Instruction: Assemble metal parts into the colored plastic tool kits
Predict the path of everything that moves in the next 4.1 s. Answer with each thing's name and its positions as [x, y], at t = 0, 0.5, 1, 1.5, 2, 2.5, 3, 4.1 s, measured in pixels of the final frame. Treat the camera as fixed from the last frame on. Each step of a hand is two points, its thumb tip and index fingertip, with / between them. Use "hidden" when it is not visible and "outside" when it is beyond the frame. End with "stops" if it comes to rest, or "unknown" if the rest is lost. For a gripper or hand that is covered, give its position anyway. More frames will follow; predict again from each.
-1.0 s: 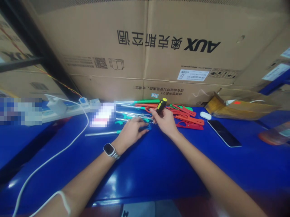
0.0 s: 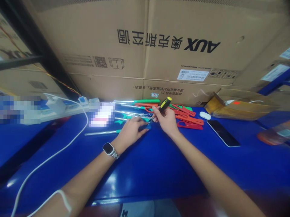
black and yellow screwdriver: [164, 106] [162, 108] [166, 105] [166, 105] [162, 105] [158, 107] [155, 107] [155, 105]
left hand: [148, 129]/[148, 125] [149, 129]/[148, 124] [149, 125]/[148, 125] [147, 125]/[148, 127] [151, 128]/[148, 123] [148, 130]/[148, 125] [148, 130]/[147, 125] [151, 123]/[149, 120]
right hand: [153, 108]/[154, 112] [152, 109]/[153, 113] [155, 104]/[155, 111] [154, 105]/[154, 111] [151, 107]/[152, 112] [149, 108]/[151, 113] [146, 110]/[150, 115] [146, 110]/[147, 113]

